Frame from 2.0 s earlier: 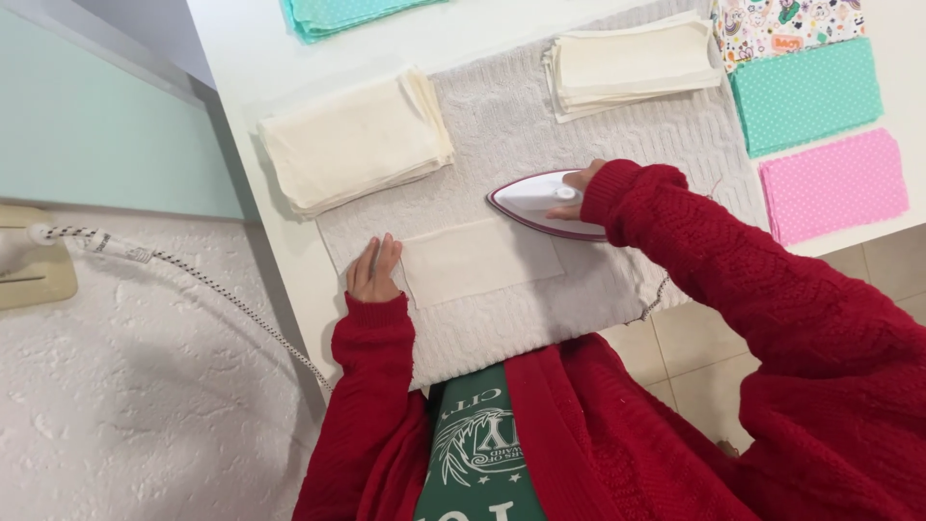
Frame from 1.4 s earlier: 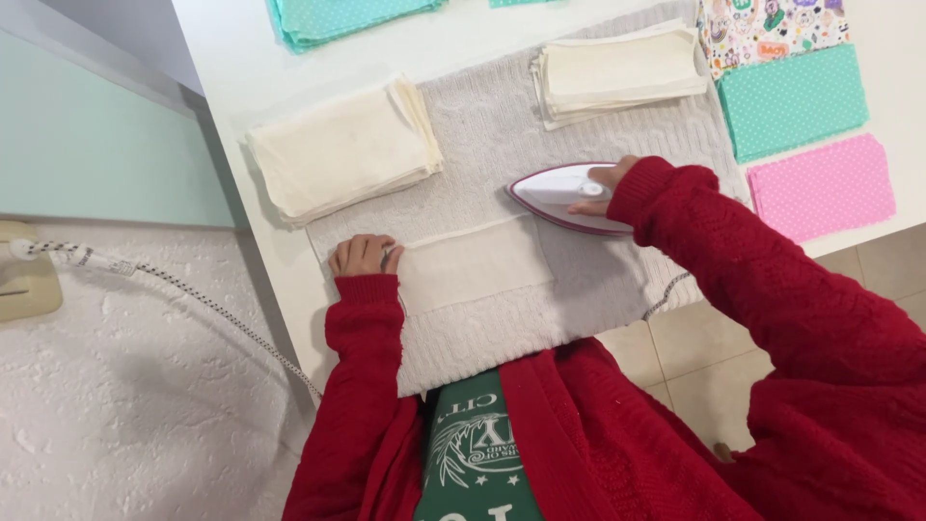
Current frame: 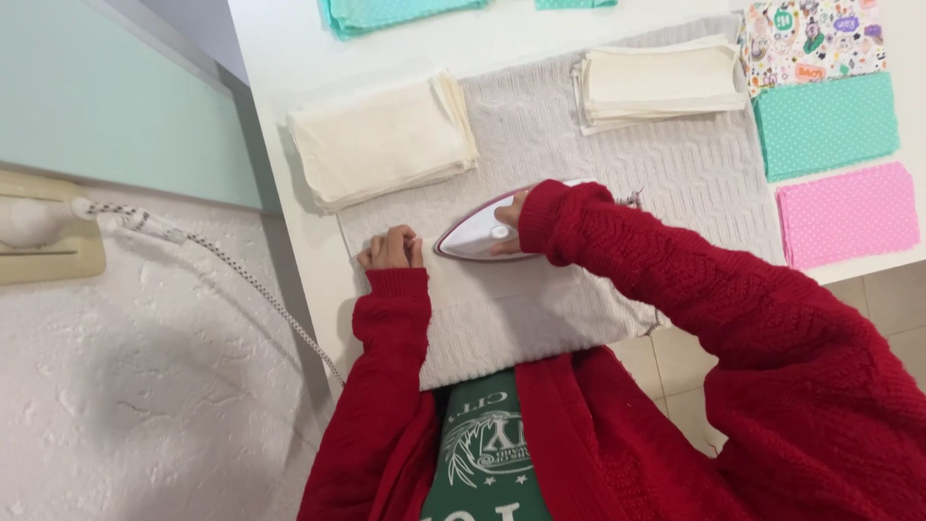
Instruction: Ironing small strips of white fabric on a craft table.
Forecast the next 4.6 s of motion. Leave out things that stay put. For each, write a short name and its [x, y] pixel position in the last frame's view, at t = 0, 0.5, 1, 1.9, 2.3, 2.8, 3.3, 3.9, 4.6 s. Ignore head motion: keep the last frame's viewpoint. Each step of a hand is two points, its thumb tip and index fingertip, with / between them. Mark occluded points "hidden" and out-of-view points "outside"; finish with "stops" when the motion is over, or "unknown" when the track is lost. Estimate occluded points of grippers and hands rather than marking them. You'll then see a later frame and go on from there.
white and magenta iron: [518, 227] [501, 227] [479, 233] [473, 230] [479, 234] [503, 234] [561, 226] [585, 222] [568, 228]
left hand: [417, 233]/[411, 233] [399, 236]/[390, 228] [373, 255]/[365, 233] [372, 259]/[374, 238] [370, 259]/[372, 238] [410, 265]/[405, 236] [424, 272]/[414, 241] stops
right hand: [495, 243]/[517, 222] [476, 246]/[499, 222] [454, 251]/[476, 227] [446, 245]/[469, 224] [448, 246]/[471, 225] [476, 245]/[499, 225] [538, 235]/[560, 215] [566, 231]/[588, 210] [548, 237]/[569, 219]

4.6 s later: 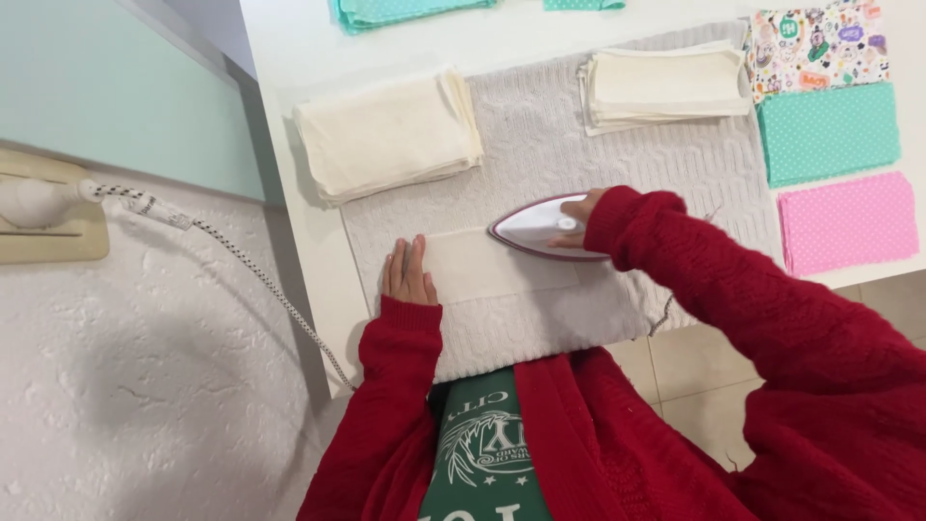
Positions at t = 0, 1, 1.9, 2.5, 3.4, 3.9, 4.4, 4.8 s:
white and magenta iron: [572, 227] [473, 230] [512, 236] [591, 232] [686, 224] stops
white fabric strip: [498, 260] [498, 260] [498, 260] [498, 260] [480, 256] [539, 261] [545, 265] [508, 268]
left hand: [424, 271]/[417, 240] [390, 287]/[382, 249] [406, 280]/[396, 239] [427, 269]/[413, 231] [540, 216]/[535, 208] [558, 227]/[557, 220] [499, 282]/[481, 250] [455, 269]/[429, 240]
right hand: [551, 236]/[573, 218] [441, 244]/[468, 220] [482, 242]/[510, 221] [569, 227]/[597, 211] [611, 237]/[627, 221] [562, 280]/[573, 261] [512, 224]/[514, 215] [506, 253]/[502, 215]

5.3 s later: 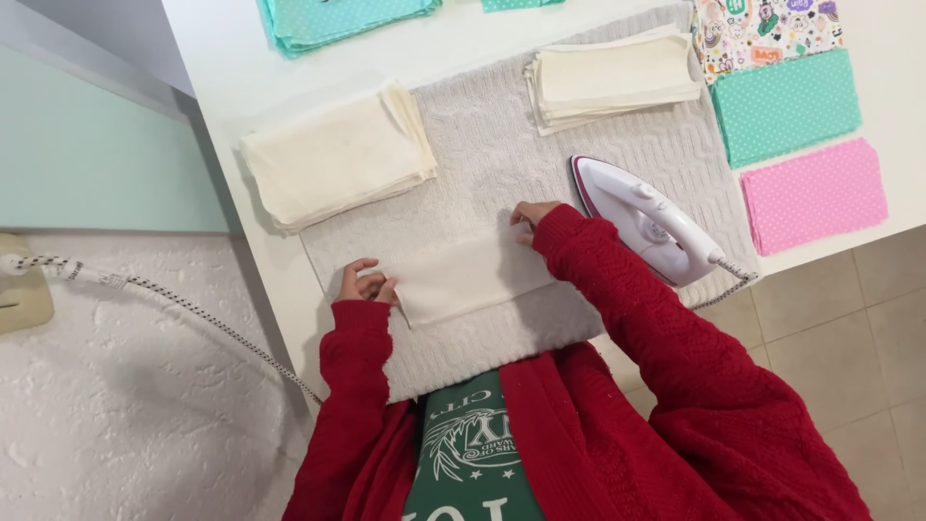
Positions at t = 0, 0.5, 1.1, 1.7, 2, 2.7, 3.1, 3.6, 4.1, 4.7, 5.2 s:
white and magenta iron: [645, 219] [645, 219] [645, 219] [645, 219] [629, 217] [592, 223] [576, 212] [555, 212] [537, 216] [513, 218] [491, 223]
left hand: [394, 282]/[374, 263] [394, 273]/[393, 268] [509, 260]/[508, 231] [509, 264]/[511, 231] [510, 260]/[512, 229] [493, 261]/[500, 232] [475, 242]/[480, 242] [455, 248]/[458, 249] [426, 254]/[427, 256] [390, 263]/[396, 264] [388, 262]/[396, 266]
right hand: [521, 237]/[520, 222] [528, 222]/[529, 225] [524, 223]/[523, 231] [594, 203]/[611, 192] [616, 214]/[646, 205] [586, 239]/[613, 218] [572, 232]/[594, 208] [552, 233]/[568, 207] [535, 237]/[553, 209] [510, 240]/[528, 212] [488, 245]/[503, 216]

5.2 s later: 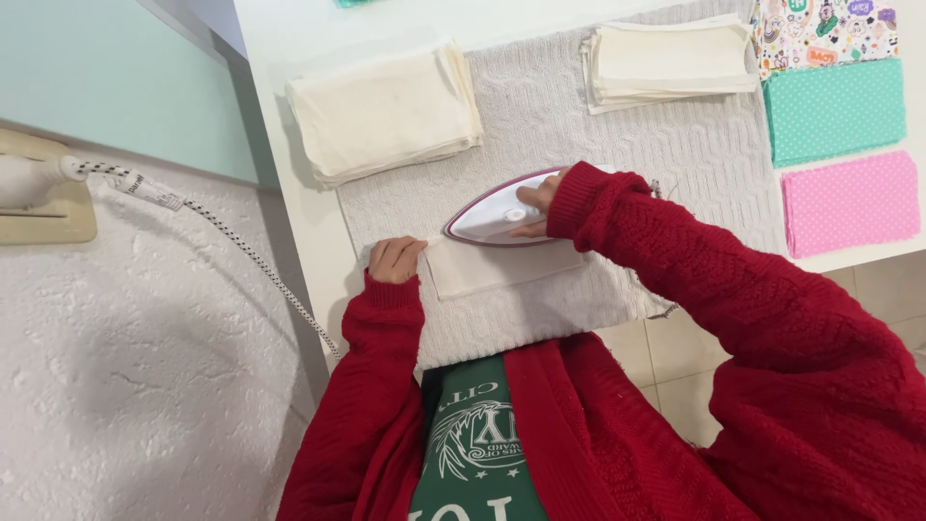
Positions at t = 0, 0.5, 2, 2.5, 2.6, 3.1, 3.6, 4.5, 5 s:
white and magenta iron: [527, 210] [500, 215] [485, 214] [488, 218] [490, 217] [489, 218] [489, 216] [493, 214] [543, 204]
left hand: [417, 239]/[424, 244] [412, 250]/[419, 251] [387, 259]/[399, 281] [394, 258]/[402, 283] [393, 257]/[402, 282] [391, 256]/[400, 279] [390, 257]/[400, 280] [383, 267]/[396, 260] [420, 279]/[422, 234]
right hand: [520, 232]/[539, 205] [484, 242]/[497, 207] [467, 239]/[481, 213] [466, 241]/[483, 213] [468, 242]/[484, 214] [469, 240]/[484, 212] [468, 241]/[484, 213] [471, 233]/[493, 210] [520, 224]/[545, 203]

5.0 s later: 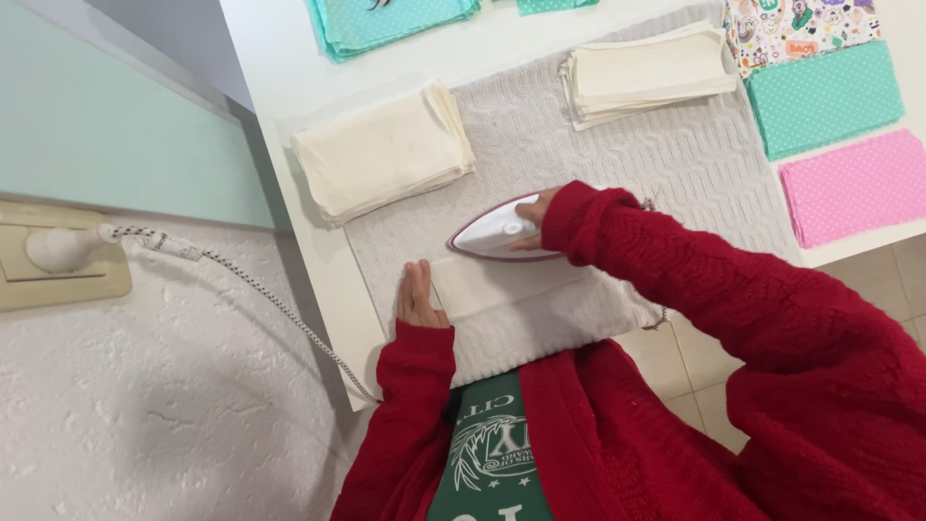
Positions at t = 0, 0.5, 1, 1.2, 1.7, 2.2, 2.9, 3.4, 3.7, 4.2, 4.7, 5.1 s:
white and magenta iron: [532, 226] [559, 220] [581, 218] [583, 216] [585, 214] [557, 226] [486, 248] [477, 250] [478, 248] [512, 247] [562, 228] [579, 223]
left hand: [423, 310]/[418, 268] [422, 314]/[419, 270] [423, 315]/[423, 270] [422, 315]/[423, 269] [421, 315]/[422, 268] [420, 313]/[421, 269] [401, 318]/[380, 275] [396, 318]/[370, 279] [396, 318]/[373, 279] [417, 307]/[406, 276] [426, 305]/[424, 272] [424, 304]/[422, 272]
right hand: [512, 247]/[536, 224] [544, 235]/[568, 213] [566, 232]/[590, 212] [569, 231]/[594, 211] [572, 229]/[595, 207] [541, 241]/[562, 218] [466, 269]/[486, 243] [458, 272]/[478, 244] [458, 272]/[480, 245] [494, 267]/[514, 239] [549, 244]/[573, 222] [565, 234]/[591, 216]

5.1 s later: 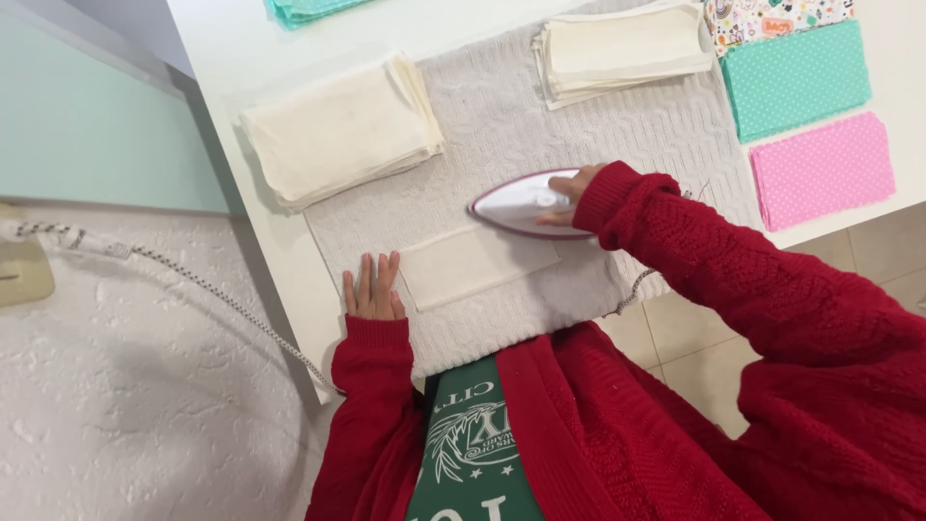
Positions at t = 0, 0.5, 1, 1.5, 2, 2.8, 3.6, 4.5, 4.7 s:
white and magenta iron: [551, 204] [558, 202] [559, 202] [568, 203] [587, 186] [465, 230] [446, 232] [596, 198] [627, 186]
left hand: [392, 292]/[389, 258] [391, 293]/[388, 258] [392, 291]/[388, 256] [391, 291]/[387, 258] [390, 292]/[386, 258] [368, 294]/[350, 264] [365, 297]/[346, 267] [400, 260]/[398, 247] [405, 255]/[399, 250]
right hand: [537, 216]/[564, 197] [546, 214]/[570, 194] [547, 212]/[574, 191] [556, 201]/[586, 186] [574, 184]/[605, 169] [447, 253]/[471, 225] [422, 252]/[449, 227] [583, 194]/[616, 180] [616, 182]/[651, 169]

